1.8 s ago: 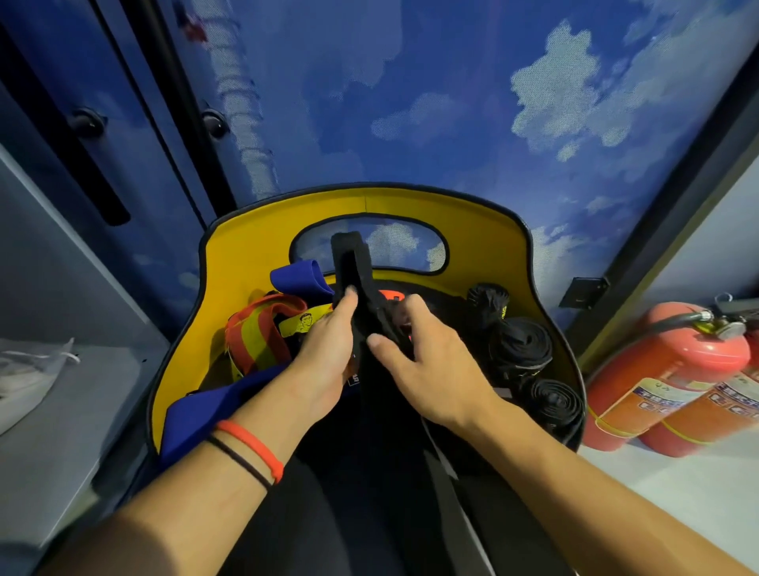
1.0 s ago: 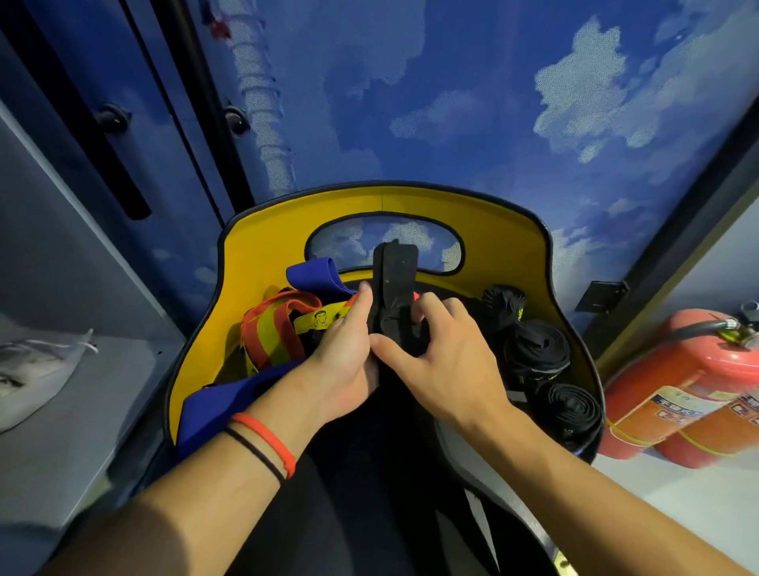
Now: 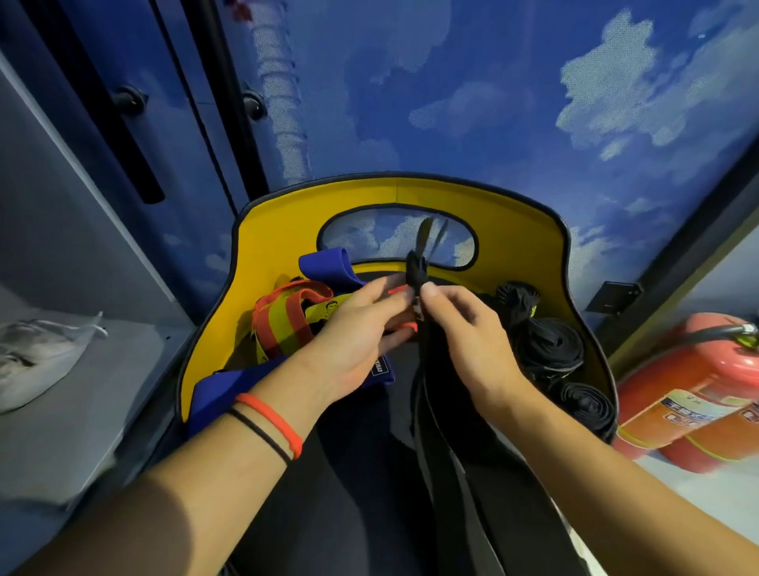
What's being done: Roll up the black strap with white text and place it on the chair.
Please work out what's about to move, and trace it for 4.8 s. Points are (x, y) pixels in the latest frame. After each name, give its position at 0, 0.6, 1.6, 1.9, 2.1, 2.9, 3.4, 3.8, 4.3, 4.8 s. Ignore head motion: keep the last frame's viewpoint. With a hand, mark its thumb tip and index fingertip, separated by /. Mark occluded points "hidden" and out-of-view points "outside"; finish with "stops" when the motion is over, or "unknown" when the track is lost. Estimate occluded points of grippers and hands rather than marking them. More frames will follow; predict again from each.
black strap with white text: (441, 380) (438, 385) (401, 374) (392, 382) (394, 370) (442, 396) (452, 376) (445, 395) (431, 428) (442, 433)
left hand: (412, 293)/(420, 278) (405, 307)/(393, 271) (348, 269)/(348, 260) (318, 268)/(315, 258) (370, 284)/(366, 269) (423, 331)/(435, 299) (439, 331)/(448, 299) (431, 320)/(440, 294) (446, 343)/(440, 319) (414, 504)/(427, 462)
right hand: (427, 287)/(416, 298) (455, 272)/(417, 299) (396, 456)/(426, 346) (405, 479)/(423, 362) (390, 358)/(418, 300) (463, 287)/(446, 301) (458, 396)/(470, 411) (473, 394)/(460, 403) (466, 390)/(468, 403) (463, 501)/(473, 494)

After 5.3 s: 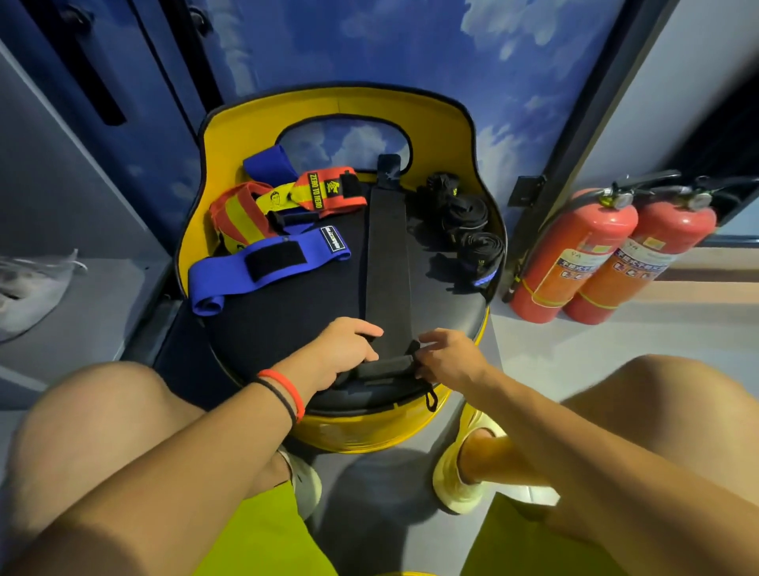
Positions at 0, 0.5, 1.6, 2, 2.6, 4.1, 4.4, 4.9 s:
left hand: (367, 357)/(381, 330) (379, 351)/(382, 336) (376, 380)/(375, 369) (375, 364)/(372, 356) (375, 363)/(367, 340) (376, 351)/(365, 344) (375, 332)/(364, 335) (366, 339)/(363, 327)
right hand: (421, 361)/(417, 344) (394, 388)/(402, 382) (399, 386)/(398, 374) (398, 361)/(396, 350) (400, 364)/(399, 348) (403, 355)/(417, 351) (401, 368)/(403, 339) (409, 350)/(408, 327)

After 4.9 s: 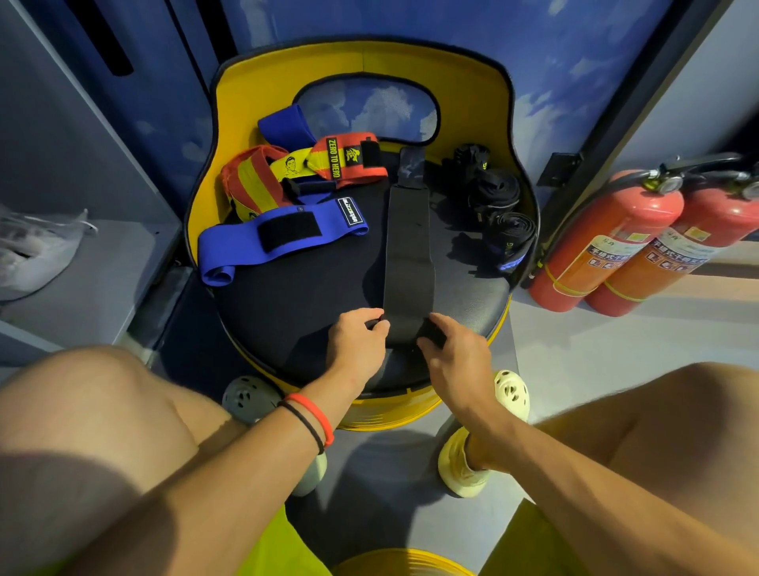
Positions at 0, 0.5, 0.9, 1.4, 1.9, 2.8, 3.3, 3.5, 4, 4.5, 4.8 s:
black strap with white text: (409, 264) (409, 286) (408, 280) (407, 275) (407, 270) (399, 299) (400, 308) (401, 310) (396, 297) (398, 290) (403, 293)
left hand: (382, 320)/(379, 307) (391, 335)/(365, 365) (393, 310)/(378, 330) (393, 298)/(398, 275) (384, 277)/(390, 284) (385, 298)/(374, 311) (389, 256)/(383, 261) (395, 271)/(399, 249) (382, 280)/(370, 269) (383, 278)/(386, 282) (393, 298)/(381, 279)
right hand: (427, 335)/(427, 310) (422, 333)/(432, 356) (410, 357)/(415, 331) (416, 355)/(417, 310) (414, 303)/(420, 283) (396, 350)/(403, 320) (411, 351)/(400, 309) (413, 349)/(402, 309) (412, 327)/(408, 301) (407, 292)/(414, 287) (410, 288)/(432, 307)

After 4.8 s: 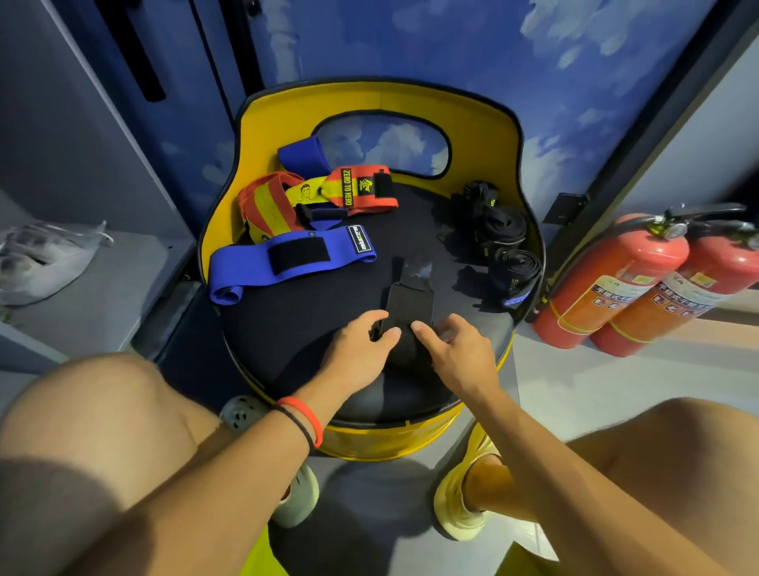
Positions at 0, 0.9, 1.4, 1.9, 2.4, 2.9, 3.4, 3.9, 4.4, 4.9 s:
black strap with white text: (407, 323) (419, 339) (410, 352) (424, 344) (428, 323) (410, 318) (411, 318) (412, 320) (422, 264) (438, 169)
left hand: (397, 328)/(386, 308) (407, 305)/(397, 331) (405, 343)/(394, 346) (437, 310)/(407, 325) (417, 297)/(409, 297) (404, 326)/(396, 320) (406, 301)/(407, 292) (415, 307)/(405, 293) (432, 285)/(407, 245) (454, 182)/(429, 165)
right hand: (414, 320)/(435, 339) (415, 378)/(429, 338) (423, 333)/(426, 350) (433, 354)/(437, 333) (415, 324)/(440, 326) (429, 313)/(419, 306) (426, 297)/(419, 309) (423, 303)/(420, 315) (451, 282)/(443, 258) (460, 221)/(465, 185)

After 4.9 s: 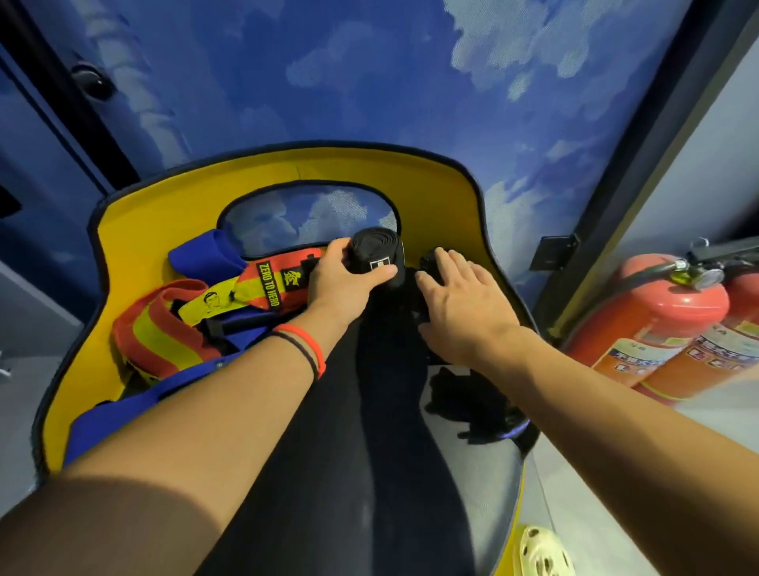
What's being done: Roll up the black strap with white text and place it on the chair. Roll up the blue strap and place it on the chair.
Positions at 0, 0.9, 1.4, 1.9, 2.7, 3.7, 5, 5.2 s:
black strap with white text: (375, 254) (415, 256) stops
blue strap: (148, 398) (148, 398) (148, 398) (193, 413) (283, 473) (350, 474) (369, 469) (369, 469)
blue strap: (208, 257) (208, 257) (208, 257) (208, 257) (208, 257) (208, 257) (232, 306) (241, 322)
red and yellow striped straps: (211, 306) (211, 306) (211, 306) (211, 306) (211, 306) (211, 306) (233, 354) (199, 366)
left hand: (400, 267)/(367, 244) (404, 289)/(376, 246) (203, 373)/(209, 351) (246, 382)/(249, 364) (307, 365)/(321, 342) (316, 396)/(331, 335) (207, 372)/(229, 366) (176, 386)/(199, 380)
right hand: (419, 317)/(417, 264) (408, 335)/(407, 281) (304, 456)/(312, 414) (262, 411)/(292, 397) (343, 362)/(334, 341) (349, 345)/(361, 330) (257, 354)/(263, 295) (260, 358)/(262, 316)

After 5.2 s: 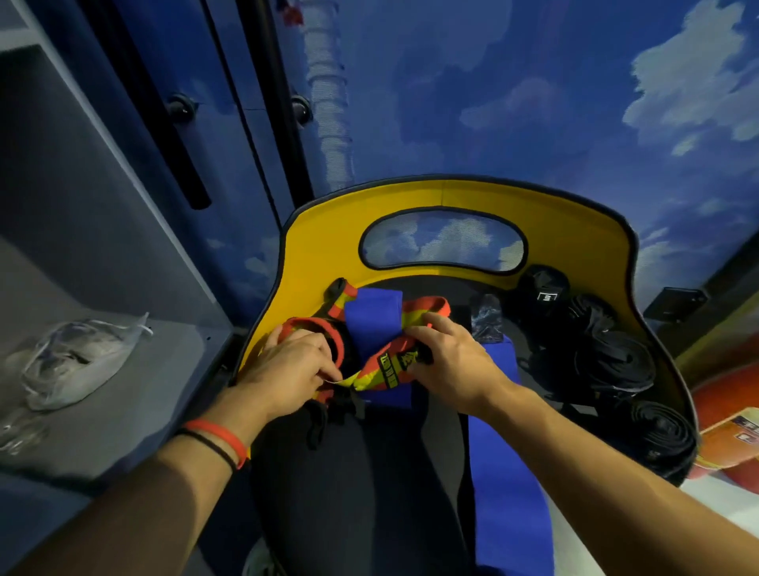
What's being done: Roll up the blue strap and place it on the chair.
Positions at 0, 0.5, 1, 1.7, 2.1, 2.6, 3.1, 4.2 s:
blue strap: (375, 327) (372, 303) (427, 392) (417, 416) (412, 377) (459, 377) (524, 381) (516, 451)
red and yellow striped straps: (362, 362) (330, 343) (362, 329) (346, 329) (346, 329) (346, 325) (364, 337) (343, 323)
left hand: (328, 374)/(346, 373) (363, 389)/(368, 379) (360, 364)/(354, 335) (401, 385)/(378, 371) (409, 374)/(397, 330) (407, 382)/(404, 310) (359, 345)/(352, 311) (446, 370)/(450, 364)
right hand: (409, 365)/(407, 326) (375, 294)/(371, 268) (434, 382)/(463, 388) (416, 394)/(420, 343) (428, 328)/(421, 333) (451, 341)/(448, 350) (529, 324)/(515, 339) (497, 407)/(505, 386)

